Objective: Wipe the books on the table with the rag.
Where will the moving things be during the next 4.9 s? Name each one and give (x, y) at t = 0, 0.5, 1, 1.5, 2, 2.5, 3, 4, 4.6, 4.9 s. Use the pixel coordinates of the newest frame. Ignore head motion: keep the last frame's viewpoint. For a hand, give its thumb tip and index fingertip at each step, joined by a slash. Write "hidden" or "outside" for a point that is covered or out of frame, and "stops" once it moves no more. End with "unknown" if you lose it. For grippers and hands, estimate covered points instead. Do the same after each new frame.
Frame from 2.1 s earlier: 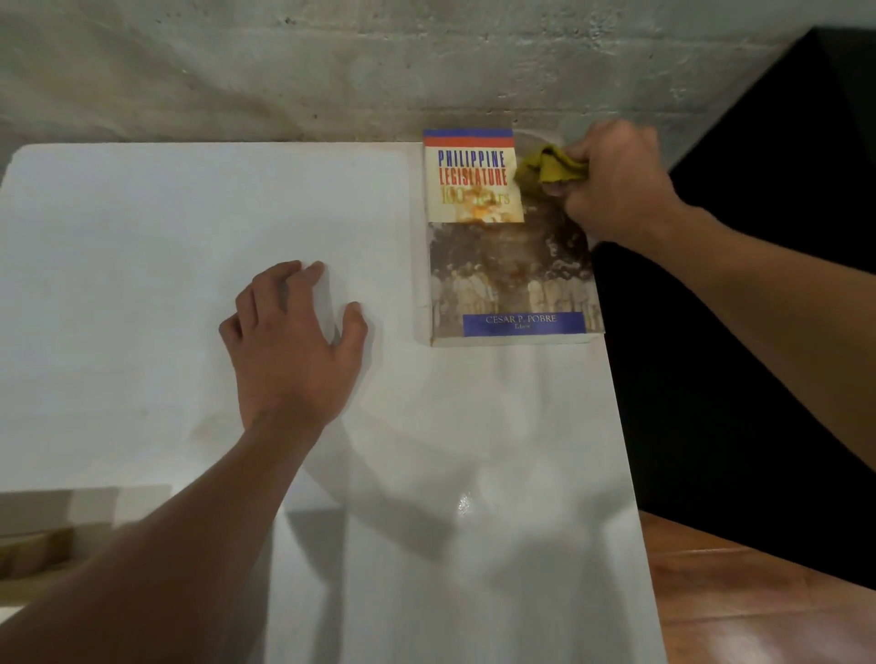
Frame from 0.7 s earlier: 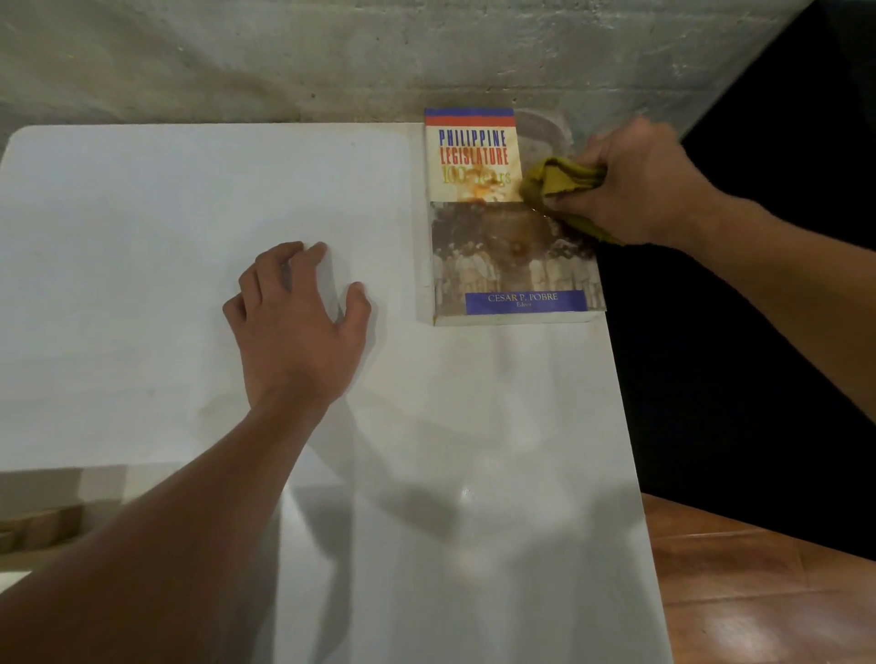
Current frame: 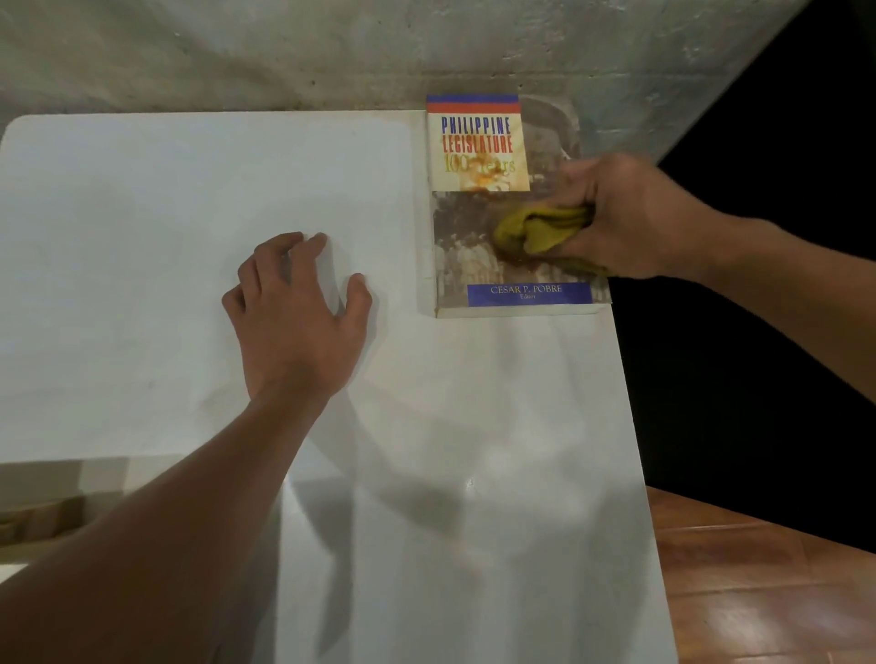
olive-yellow rag: (539, 233) (535, 172) (529, 123) (507, 120) (512, 85) (475, 128) (463, 93) (524, 98) (522, 193) (524, 144)
right hand: (521, 252)/(508, 221) (520, 186)/(537, 176) (514, 148)/(533, 133) (492, 143)/(510, 129) (530, 82)/(515, 62) (469, 130)/(460, 99) (469, 92)/(456, 69) (536, 98)/(516, 72) (548, 199)/(514, 169) (514, 151)/(503, 129)

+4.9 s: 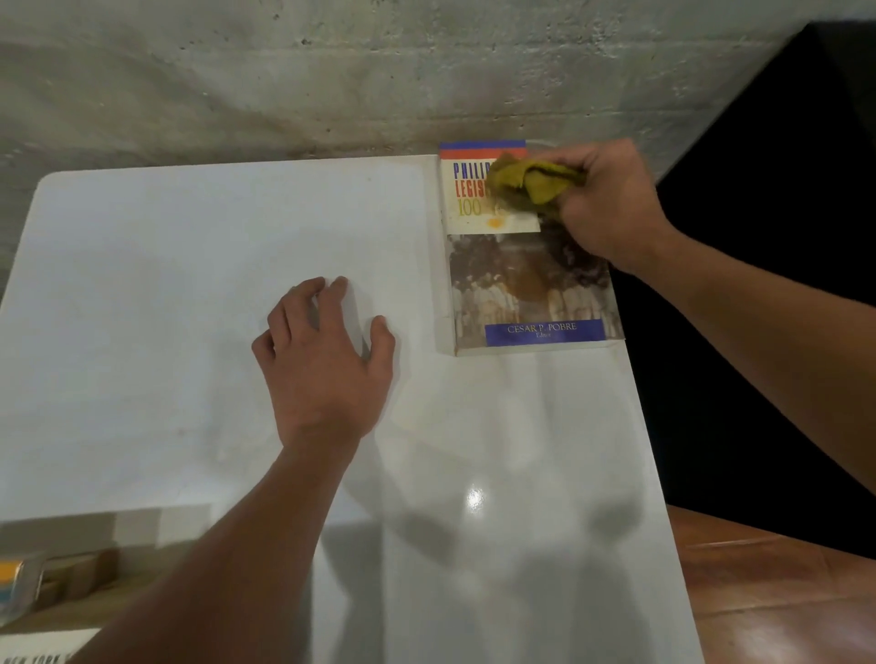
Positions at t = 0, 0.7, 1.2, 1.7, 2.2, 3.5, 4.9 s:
olive-yellow rag: (531, 182) (466, 137) (475, 212) (552, 125) (548, 192) (505, 246) (506, 260)
right hand: (522, 189)/(511, 169) (490, 130)/(455, 110) (478, 220)/(460, 195) (532, 129)/(538, 104) (545, 203)/(542, 183) (522, 250)/(495, 230) (487, 266)/(521, 207)

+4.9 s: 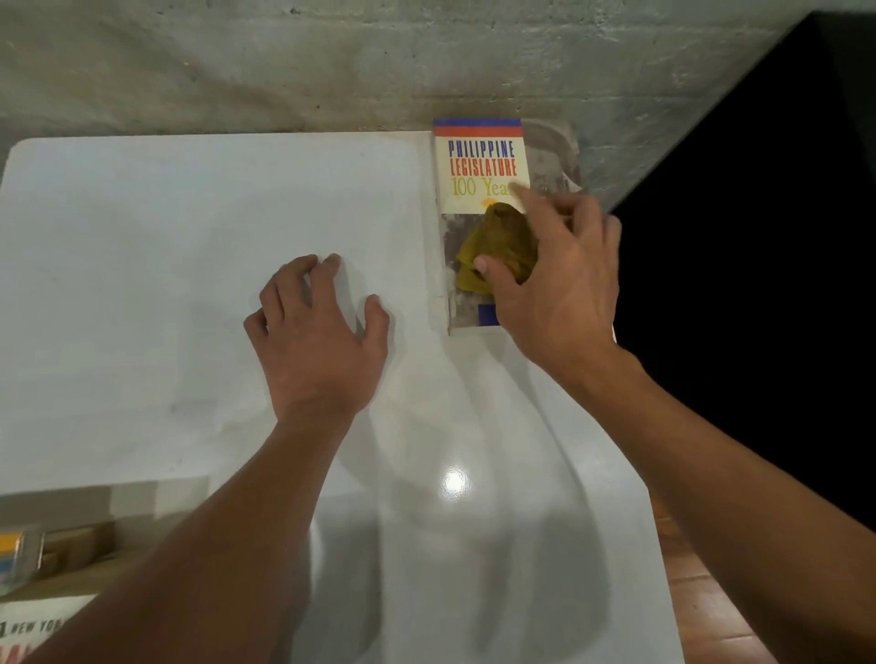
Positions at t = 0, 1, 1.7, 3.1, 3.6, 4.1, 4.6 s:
olive-yellow rag: (500, 249) (527, 205) (566, 152) (460, 121) (460, 230) (472, 304) (553, 284)
right hand: (481, 256)/(516, 196) (505, 213)/(529, 184) (545, 159)/(573, 141) (451, 117)/(482, 94) (443, 240)/(470, 205) (455, 316)/(476, 280) (535, 291)/(565, 267)

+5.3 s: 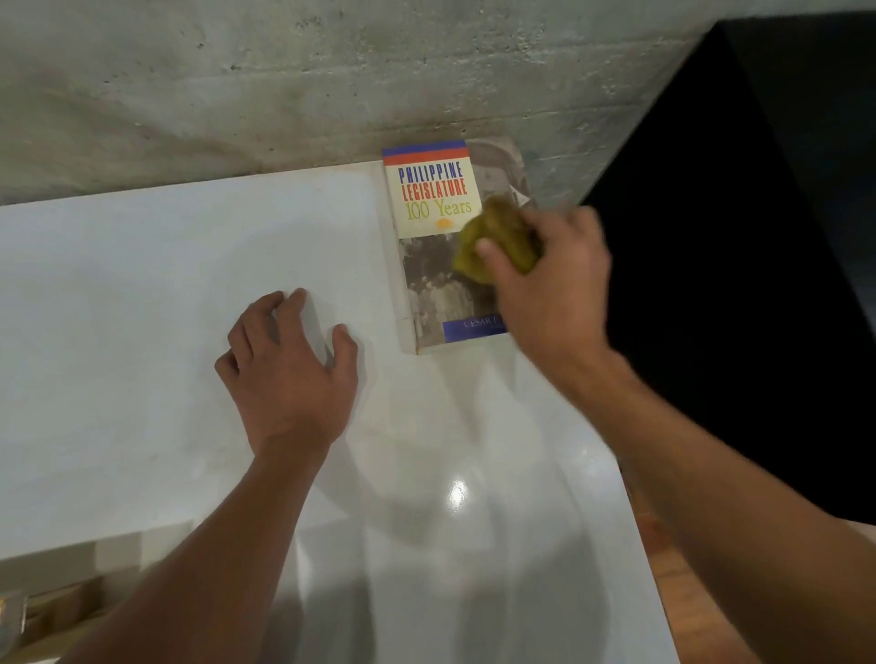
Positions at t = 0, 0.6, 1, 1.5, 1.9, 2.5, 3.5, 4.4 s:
olive-yellow rag: (495, 241) (484, 188) (481, 157) (403, 157) (487, 145) (621, 194) (580, 424) (557, 505)
Philippine Legislature 100 Years book: (476, 240) (476, 240) (476, 240) (476, 240) (476, 240) (476, 240) (476, 240) (491, 265)
left hand: (334, 331)/(295, 301) (336, 333)/(297, 301) (334, 331)/(295, 300) (334, 331)/(295, 300) (336, 333)/(295, 300) (335, 339)/(294, 308) (367, 333)/(344, 315) (527, 295)/(398, 327)
right hand: (485, 244)/(515, 211) (475, 189)/(513, 162) (473, 161)/(504, 137) (399, 157)/(419, 135) (486, 148)/(507, 139) (621, 179)/(623, 188) (593, 379)/(558, 380) (563, 461)/(536, 450)

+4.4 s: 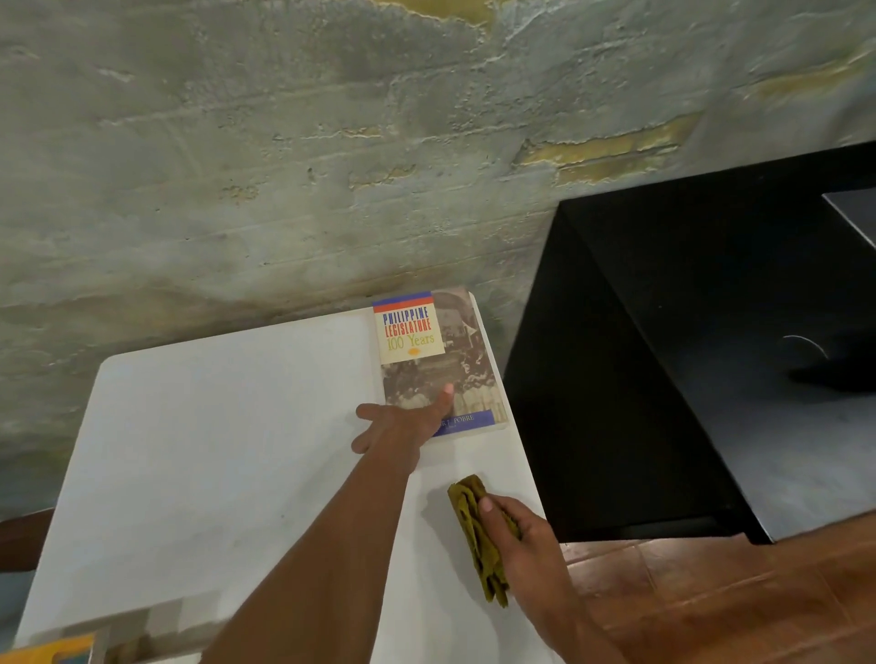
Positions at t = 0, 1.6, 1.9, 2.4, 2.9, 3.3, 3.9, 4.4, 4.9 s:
olive-yellow rag: (482, 537) (477, 533) (465, 536) (453, 536) (445, 563) stops
Philippine Legislature 100 Years book: (438, 363) (452, 355) (446, 354) (445, 356) (397, 381) (326, 428) outside outside outside
left hand: (455, 382)/(373, 413) (484, 372)/(442, 404) (473, 377)/(427, 401) (416, 373)/(418, 399) (340, 412)/(363, 438) (210, 503)/(268, 513) outside outside outside
right hand: (483, 501)/(472, 498) (476, 501)/(469, 494) (466, 503)/(464, 496) (449, 505)/(453, 497) (480, 486)/(485, 460) (426, 420)/(363, 459) outside outside outside

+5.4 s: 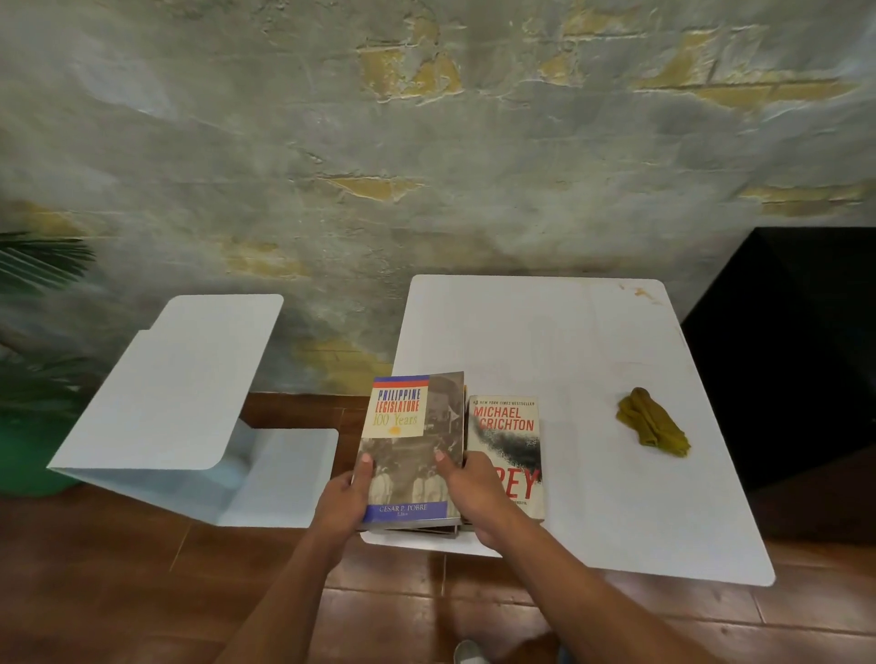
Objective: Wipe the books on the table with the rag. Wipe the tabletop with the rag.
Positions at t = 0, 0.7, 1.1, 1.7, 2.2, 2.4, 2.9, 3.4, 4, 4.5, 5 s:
olive-yellow rag: (653, 422) (653, 422) (653, 422) (653, 422) (653, 422) (653, 422) (653, 422) (635, 410) (644, 287) (579, 281) (608, 360)
left hand: (371, 456)/(380, 480) (376, 453)/(377, 473) (381, 454)/(379, 475) (382, 458)/(368, 473) (377, 465)/(364, 472) (376, 450)/(348, 450) (498, 361)/(479, 347) (595, 383)/(556, 347) (608, 406)/(557, 348) stops
right hand: (438, 448)/(429, 455) (440, 465)/(435, 470) (441, 469)/(443, 475) (439, 483)/(438, 488) (443, 485)/(445, 493) (442, 471)/(448, 479) (629, 420)/(625, 412) (646, 419)/(644, 391) (649, 289)/(652, 280) (583, 280)/(584, 271) (613, 364)/(604, 342)

